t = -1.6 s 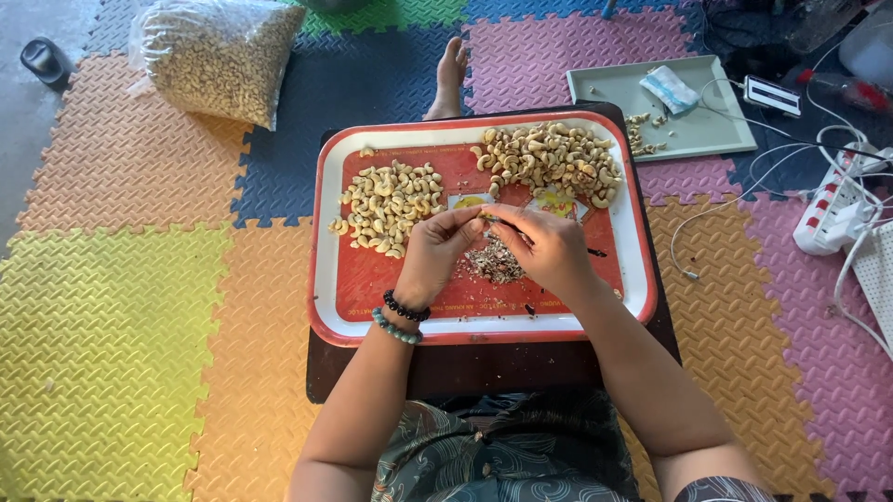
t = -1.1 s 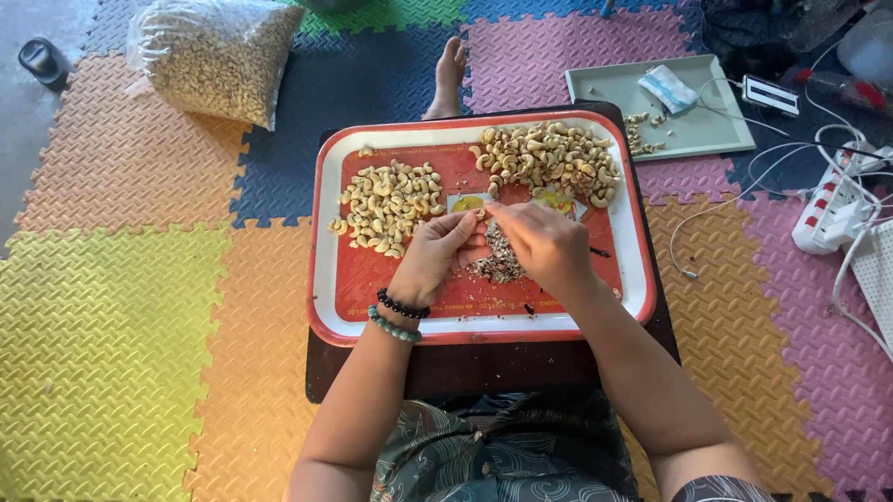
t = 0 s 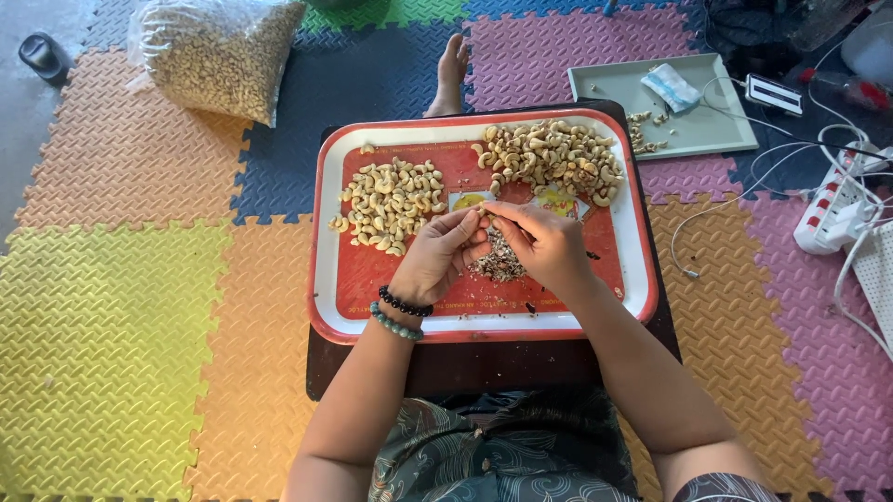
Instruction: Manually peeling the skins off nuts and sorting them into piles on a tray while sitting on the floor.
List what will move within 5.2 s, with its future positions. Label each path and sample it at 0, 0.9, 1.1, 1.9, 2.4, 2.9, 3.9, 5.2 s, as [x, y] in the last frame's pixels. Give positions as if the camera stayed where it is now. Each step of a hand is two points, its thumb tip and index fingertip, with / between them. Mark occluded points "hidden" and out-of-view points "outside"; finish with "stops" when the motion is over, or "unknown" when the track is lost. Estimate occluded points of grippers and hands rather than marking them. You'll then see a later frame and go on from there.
small dark peeling knife: [530, 233] [532, 233] [535, 229] [547, 215] [532, 230] [530, 230] [532, 228] [536, 225]
cashew nut: [601, 199] [601, 199] [601, 199] [510, 209] [482, 215] [488, 212] stops
left hand: [473, 212]/[485, 204] [485, 222]/[475, 211] [472, 214]/[466, 206] [496, 229]/[501, 216] [471, 217]/[475, 212] [486, 221]/[478, 215] [488, 220]/[476, 219] [489, 224]/[482, 225]
right hand: [501, 217]/[488, 202] [499, 218]/[489, 204] [524, 204]/[514, 182] [505, 221]/[521, 165] [500, 213]/[489, 194] [497, 220]/[489, 199] [497, 217]/[491, 204] [505, 213]/[497, 202]

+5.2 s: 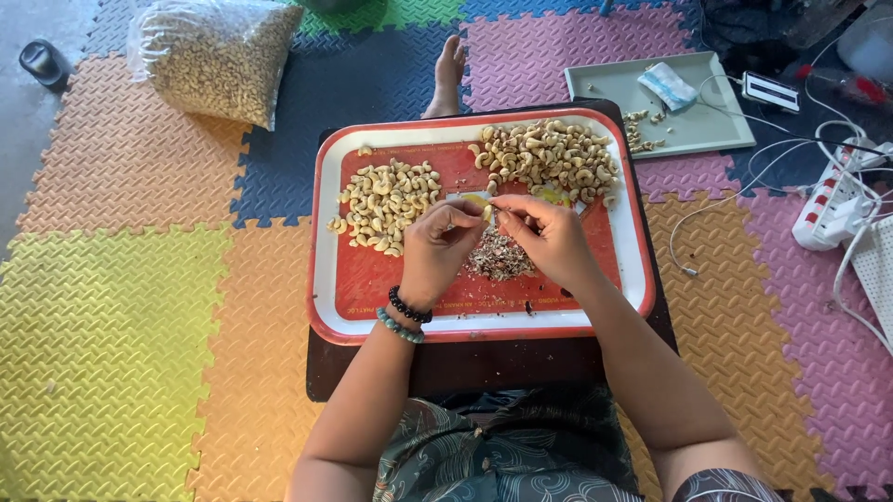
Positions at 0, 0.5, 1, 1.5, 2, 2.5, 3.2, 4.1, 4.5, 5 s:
small dark peeling knife: [534, 224] [534, 224] [532, 226] [533, 226] [531, 228] [619, 186] [536, 228] [529, 231] [525, 234] [532, 234]
cashew nut: hidden hidden hidden hidden hidden [598, 173] [503, 221] [484, 211] stops
left hand: [488, 223]/[480, 225] [484, 221]/[477, 225] [485, 225]/[480, 226] [488, 221]/[475, 221] [475, 215]/[479, 200] [416, 188]/[384, 160] [498, 229]/[502, 217] [476, 221]/[474, 196] stops
right hand: [503, 213]/[495, 202] [499, 214]/[495, 199] [503, 213]/[494, 202] [502, 210]/[493, 198] [497, 213]/[489, 198] [598, 180]/[608, 143] [500, 239]/[492, 186] [497, 217]/[488, 197] [492, 221]/[482, 199] [496, 219]/[484, 211]

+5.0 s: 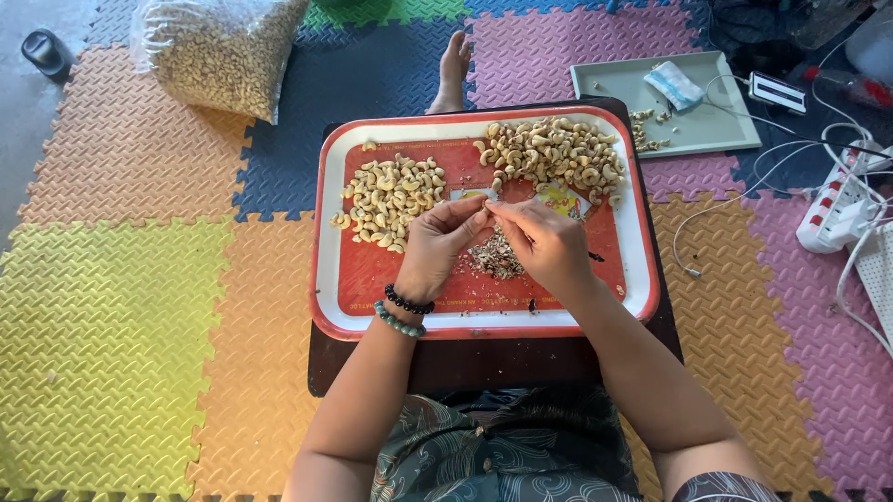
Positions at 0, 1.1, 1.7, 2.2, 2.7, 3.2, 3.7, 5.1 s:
right hand: [501, 216]/[489, 208] [506, 213]/[495, 199] stops

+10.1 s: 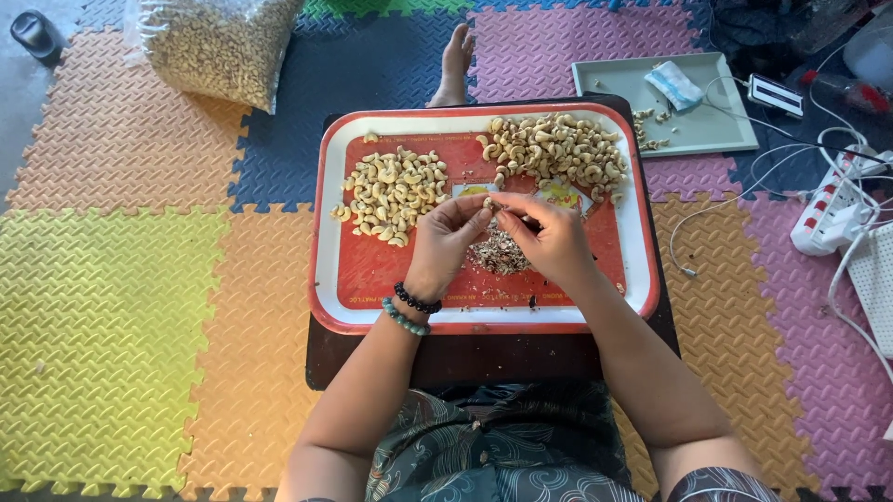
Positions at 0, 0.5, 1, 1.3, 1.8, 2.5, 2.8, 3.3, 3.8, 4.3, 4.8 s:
left hand: [491, 211]/[488, 197] [487, 206]/[486, 189] [480, 204]/[485, 187] [474, 199]/[485, 187] stops

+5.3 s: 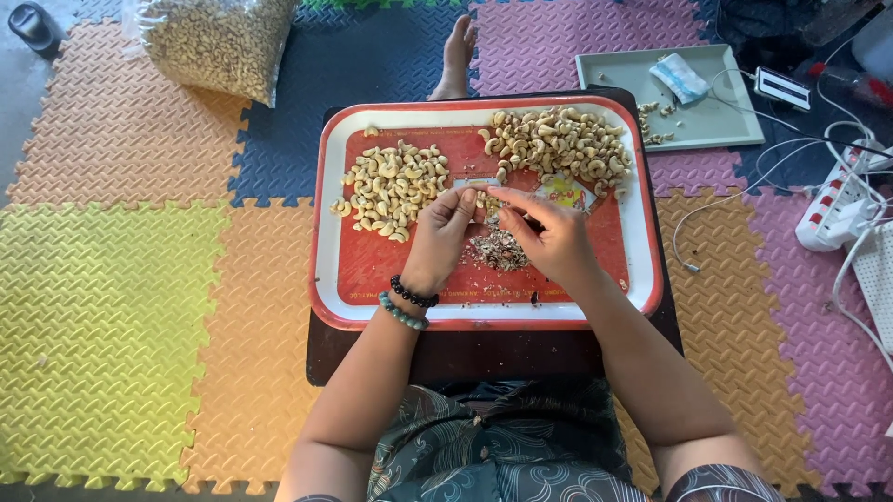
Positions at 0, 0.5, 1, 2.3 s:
left hand: [469, 192]/[486, 188] [474, 193]/[490, 189] [472, 193]/[489, 189] [489, 204]/[486, 187]

